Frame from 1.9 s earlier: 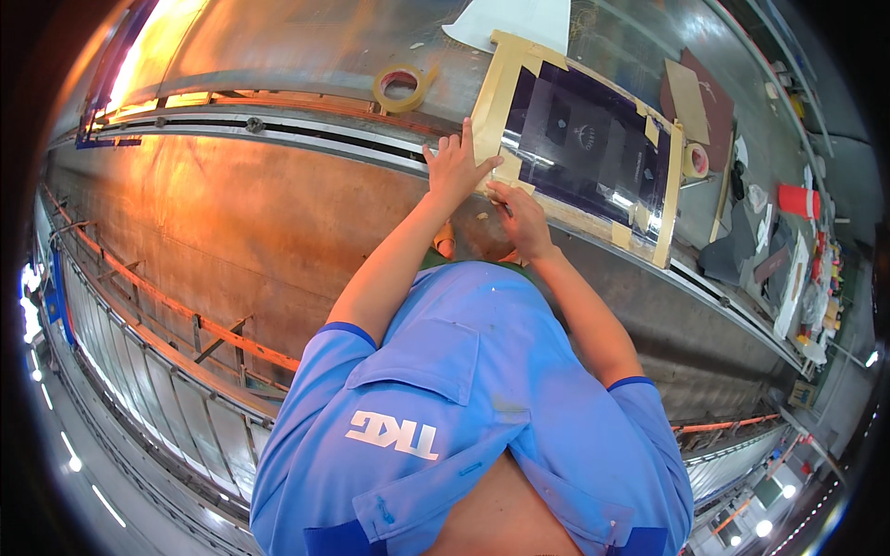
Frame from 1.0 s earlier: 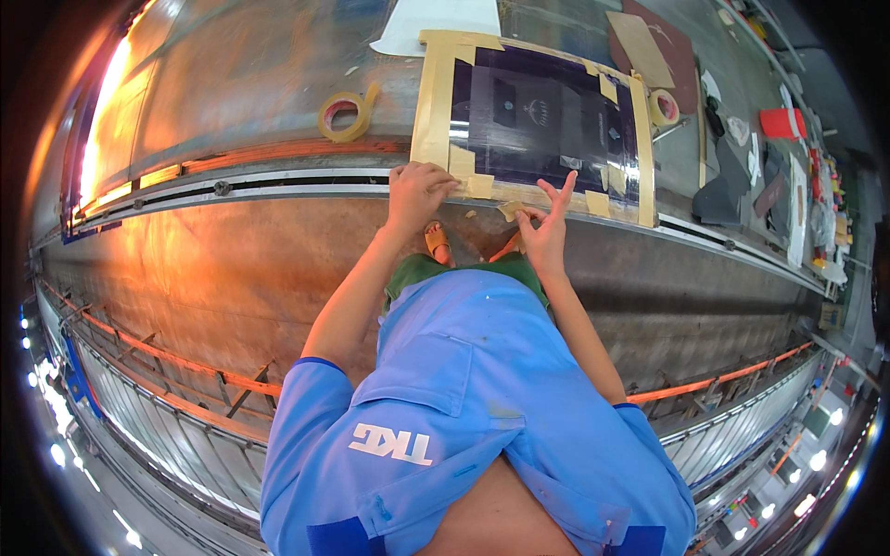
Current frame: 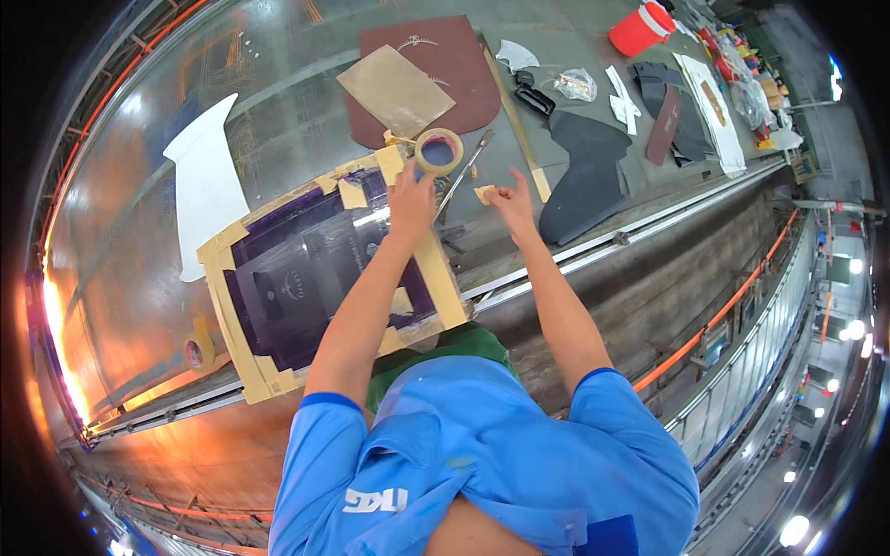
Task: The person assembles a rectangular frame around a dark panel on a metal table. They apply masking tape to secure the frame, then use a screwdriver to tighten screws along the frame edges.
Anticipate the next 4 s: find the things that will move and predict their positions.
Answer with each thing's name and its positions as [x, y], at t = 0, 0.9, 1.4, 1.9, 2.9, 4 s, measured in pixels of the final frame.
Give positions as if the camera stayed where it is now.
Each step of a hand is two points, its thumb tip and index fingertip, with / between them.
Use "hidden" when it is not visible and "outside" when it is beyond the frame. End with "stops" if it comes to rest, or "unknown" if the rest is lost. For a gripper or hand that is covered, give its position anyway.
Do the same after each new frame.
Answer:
crumpled masking tape scrap: [484, 195] [386, 141] hidden hidden hidden hidden
masking tape scrap: hidden hidden [236, 233] [236, 233] [252, 224] [244, 229]
left hand: [433, 191]/[435, 176] [370, 315]/[362, 300] [321, 391]/[310, 383] [228, 292]/[218, 283] [239, 242]/[232, 229] [237, 244]/[230, 232]
right hand: [486, 193]/[510, 171] [382, 139]/[373, 103] [338, 155]/[337, 139] [241, 227]/[235, 214] [253, 218]/[253, 214] [249, 225]/[245, 222]

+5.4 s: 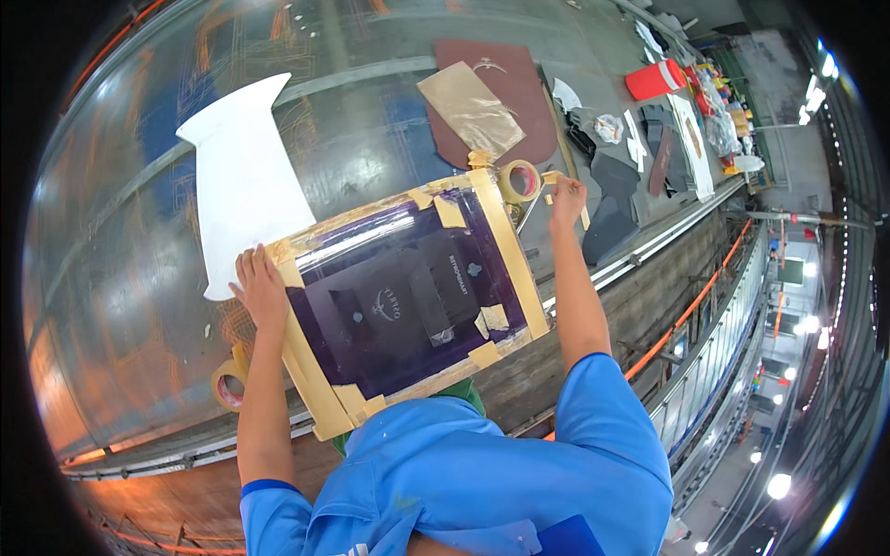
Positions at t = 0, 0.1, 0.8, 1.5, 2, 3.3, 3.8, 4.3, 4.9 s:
masking tape scrap: [551, 178] [555, 187] [479, 156] hidden hidden hidden hidden hidden hidden
folded masking tape scrap: hidden hidden hidden [276, 254] [279, 250] [279, 254] [280, 261] [304, 257] [505, 152]
right hand: [553, 175]/[558, 177] [562, 181]/[568, 182] [477, 138]/[482, 108] [290, 248]/[287, 237] [294, 241]/[290, 231] [295, 245]/[293, 235] [299, 252]/[302, 248] [329, 248]/[333, 244] [515, 148]/[516, 145]

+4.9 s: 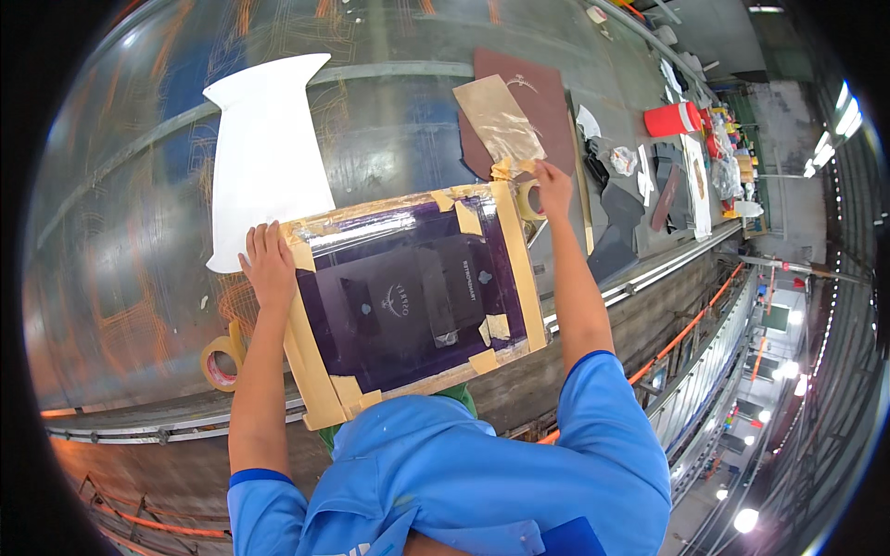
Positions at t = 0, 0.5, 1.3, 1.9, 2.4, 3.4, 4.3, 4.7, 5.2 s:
folded masking tape scrap: [527, 167] [547, 237] [560, 245] stops
small masking tape wad: hidden hidden [299, 229] [302, 224] [309, 225] [321, 203] [300, 230] stops
left hand: [278, 243]/[271, 225] [276, 244]/[269, 225] [282, 242]/[278, 224] [287, 242]/[284, 226] [289, 242]/[286, 226] [289, 241]/[285, 226] [285, 240]/[279, 222] [288, 241]/[290, 226] [287, 243]/[289, 228]
right hand: [535, 165]/[535, 162] [554, 239]/[559, 239] [301, 229]/[301, 212] [305, 213]/[308, 212] [312, 206]/[317, 205] [317, 191]/[330, 180] [299, 234]/[302, 214] [294, 228]/[301, 222] [299, 228]/[304, 223]

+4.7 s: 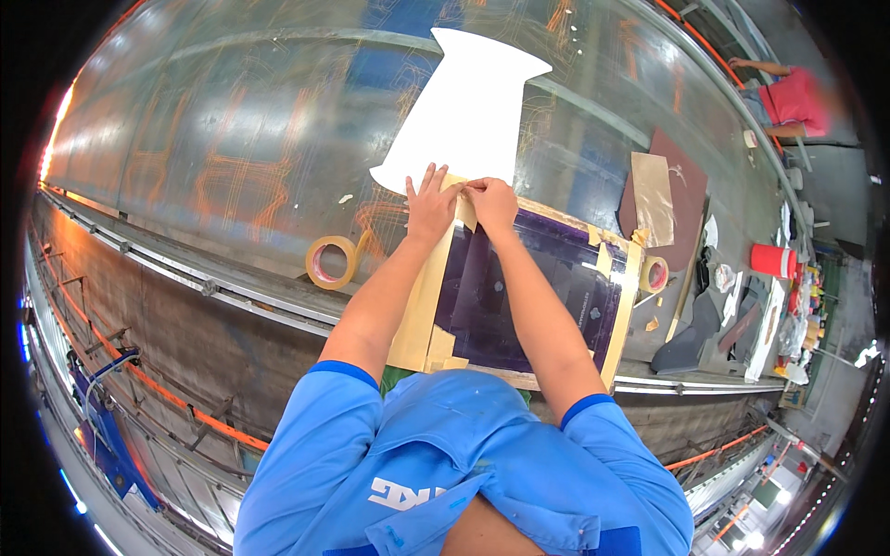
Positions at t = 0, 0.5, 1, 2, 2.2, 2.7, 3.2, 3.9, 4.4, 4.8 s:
small masking tape wad: [463, 188] [466, 188] [497, 218] [496, 311] [497, 325] [512, 355] [549, 359] [582, 381] [592, 386] [589, 396]
left hand: [452, 195]/[460, 184] [451, 196]/[459, 185] [455, 199]/[463, 181] [479, 308]/[481, 297] [483, 324]/[486, 309] [504, 360]/[508, 358] [540, 360]/[542, 353] [579, 376]/[577, 373] [587, 388]/[587, 384] [584, 400]/[587, 393]
right hand: [466, 188]/[471, 187] [470, 190]/[476, 189] [499, 229]/[501, 219] [501, 316]/[500, 293] [500, 327]/[506, 297] [516, 361]/[508, 326] [571, 395]/[552, 356] [584, 411]/[591, 380] [599, 404]/[608, 383] [596, 406]/[593, 397]

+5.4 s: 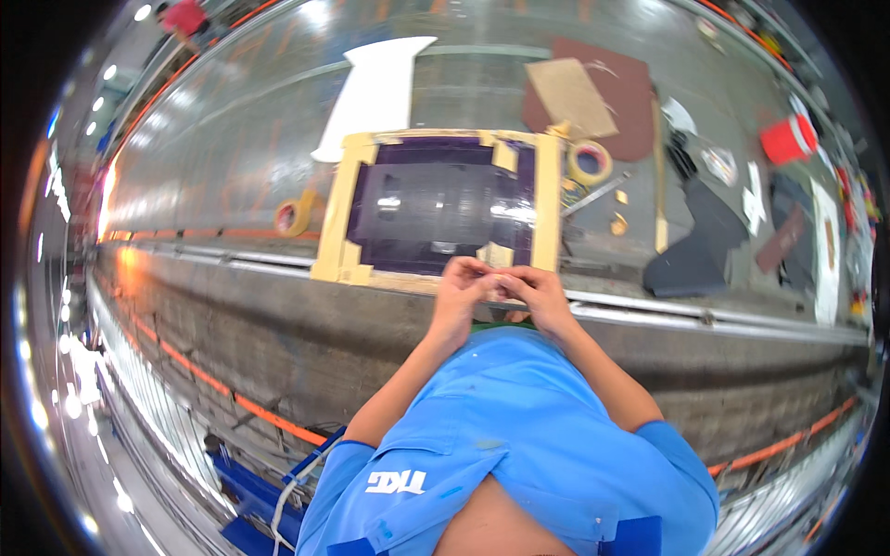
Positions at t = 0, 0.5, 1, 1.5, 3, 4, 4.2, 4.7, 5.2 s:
masking tape roll with loose end: [292, 218] [292, 218] [292, 218] [292, 218] [292, 218] [292, 218] [292, 218] [297, 210] [291, 270]
small masking tape wad: [492, 282] [484, 249] [494, 248] [496, 254] [564, 131] hidden hidden hidden hidden
left hand: [493, 278]/[484, 267] [443, 256]/[485, 260] [487, 254]/[503, 249] [459, 258]/[491, 256] [419, 349]/[426, 344] [373, 314]/[375, 308] [320, 257]/[317, 254] [318, 218]/[307, 209] [309, 279]/[307, 277]
right hand: [505, 278]/[496, 273] [496, 257]/[487, 241] [504, 252]/[496, 246] [504, 259]/[503, 252] [568, 123]/[569, 121] [558, 154]/[568, 159] [579, 233]/[587, 240] [520, 348]/[518, 353] [397, 291]/[390, 273]

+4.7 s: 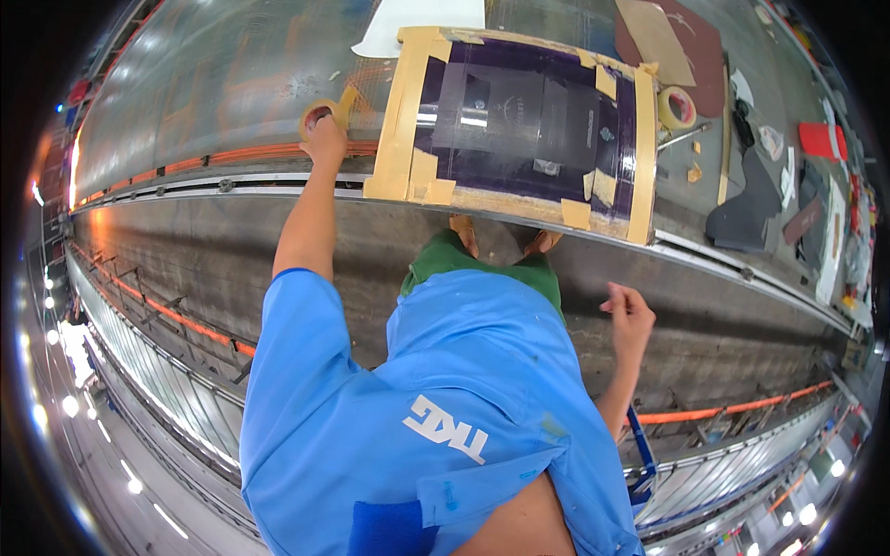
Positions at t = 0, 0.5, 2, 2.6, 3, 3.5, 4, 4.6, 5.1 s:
masking tape roll with loose end: [323, 120] [334, 194] [382, 140] [378, 142] [382, 142] [392, 141] [387, 153] [468, 212] [437, 263]
thin masking tape strip: hidden [467, 197] [450, 190] [457, 191] [487, 210] [681, 105] [632, 77] hidden hidden
left hand: [347, 128]/[332, 119] [358, 203]/[349, 201] [417, 156]/[412, 149] [410, 155]/[408, 147] [412, 159]/[413, 144] [410, 171]/[404, 157] [400, 182]/[390, 175] [461, 254]/[452, 231] [430, 274]/[418, 254]
right hand: [615, 287]/[609, 292] [482, 217]/[473, 195] [463, 195]/[462, 184] [474, 196]/[472, 188] [506, 208]/[503, 201] [677, 100]/[681, 104] [637, 82]/[657, 71] [493, 221]/[496, 203] [524, 267]/[531, 269]

